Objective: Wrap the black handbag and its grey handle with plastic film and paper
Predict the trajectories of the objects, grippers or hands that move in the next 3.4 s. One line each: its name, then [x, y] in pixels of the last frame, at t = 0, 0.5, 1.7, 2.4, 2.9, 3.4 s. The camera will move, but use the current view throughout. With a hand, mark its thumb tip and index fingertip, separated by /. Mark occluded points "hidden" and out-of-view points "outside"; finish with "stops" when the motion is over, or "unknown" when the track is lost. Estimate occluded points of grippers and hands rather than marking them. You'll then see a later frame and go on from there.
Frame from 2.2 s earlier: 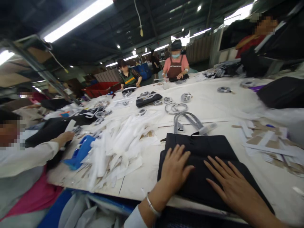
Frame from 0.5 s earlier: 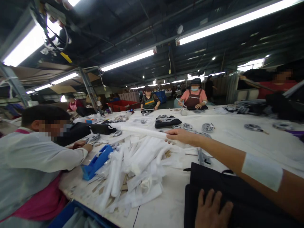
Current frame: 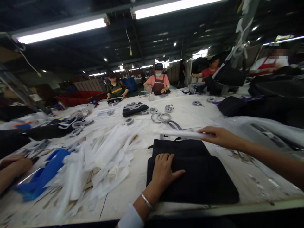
translucent plastic film strip: [183, 134] [175, 148] [114, 158] [212, 165] [281, 169] [288, 174]
left hand: [185, 172]/[175, 156] [184, 172]/[177, 155] [107, 153]/[96, 149] [180, 166]/[181, 155] stops
right hand: [201, 138]/[196, 134] [197, 159]/[195, 160] [182, 166]/[180, 159] [230, 160]/[233, 147] [267, 160]/[254, 158] [251, 182]/[243, 172]

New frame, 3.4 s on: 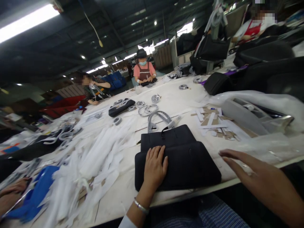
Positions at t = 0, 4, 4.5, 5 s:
black handbag with grey handles: [175, 160] [173, 144] [159, 138] [169, 152]
translucent plastic film strip: [259, 147] [129, 192] [93, 133] [108, 147]
left hand: [165, 158]/[165, 147] [165, 154]/[158, 139] unknown

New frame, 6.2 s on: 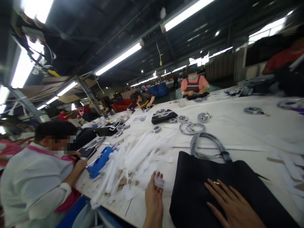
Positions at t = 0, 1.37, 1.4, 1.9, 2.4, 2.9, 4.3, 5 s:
translucent plastic film strip: [159, 182] [197, 192] [197, 191] [198, 192] [196, 192] [197, 192] [202, 192] [222, 194]
left hand: [154, 173]/[156, 170] [228, 210]/[232, 192] [227, 210]/[232, 192] [231, 213]/[232, 192] [226, 209]/[231, 193] [228, 210]/[230, 192] [225, 208]/[230, 192] [230, 213]/[229, 191]
right hand: [209, 201]/[204, 182] outside outside outside outside outside outside [232, 195]/[223, 184]

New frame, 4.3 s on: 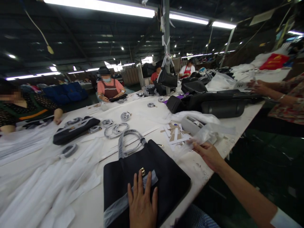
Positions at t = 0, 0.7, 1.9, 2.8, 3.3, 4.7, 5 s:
translucent plastic film strip: [133, 195] [150, 177] [143, 182] [145, 183] [144, 182] [146, 180] [146, 181]
left hand: [151, 188]/[150, 172] [153, 189]/[149, 172] [126, 191]/[112, 176] [139, 206]/[138, 187] [135, 213]/[130, 192] [100, 214]/[80, 211] [101, 214]/[92, 207]
right hand: [193, 143]/[190, 140] [150, 176]/[145, 171] [139, 200]/[131, 183] [151, 187]/[145, 171] [156, 178]/[150, 162] [149, 192]/[140, 177] [149, 192]/[140, 178]

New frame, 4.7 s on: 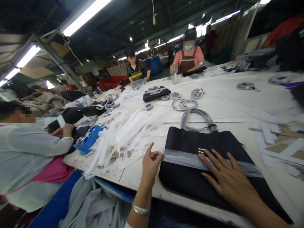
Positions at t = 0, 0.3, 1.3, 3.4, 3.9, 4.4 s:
translucent plastic film strip: [202, 162] [201, 162] [212, 163] [201, 162] stops
left hand: [164, 153]/[153, 143] [165, 153]/[158, 145] [170, 161]/[173, 148] unknown
right hand: [204, 173]/[199, 155] [204, 173]/[199, 155] [182, 178]/[173, 161] unknown

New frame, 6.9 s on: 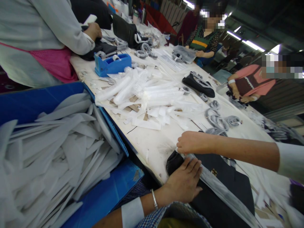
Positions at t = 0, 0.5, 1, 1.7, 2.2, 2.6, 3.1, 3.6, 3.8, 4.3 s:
translucent plastic film strip: [214, 184] [213, 182] [211, 180] [212, 181] [212, 181] [211, 179] [213, 180] [214, 184] [208, 178] [202, 176]
left hand: [205, 189]/[202, 167] [204, 188]/[201, 167] [204, 188]/[202, 167] [205, 187]/[202, 166] [204, 188]/[202, 166] [204, 187]/[203, 167] [206, 188]/[204, 167] [201, 187]/[206, 173] [203, 174]/[212, 168] [191, 155]/[191, 142]
right hand: [184, 151]/[185, 152] [182, 145]/[183, 149] [177, 149]/[174, 149] [184, 156]/[176, 151] [189, 159]/[180, 153] [188, 160]/[180, 152] [184, 158]/[176, 145] [206, 174]/[209, 157] [216, 194]/[227, 180] [245, 215]/[252, 206]

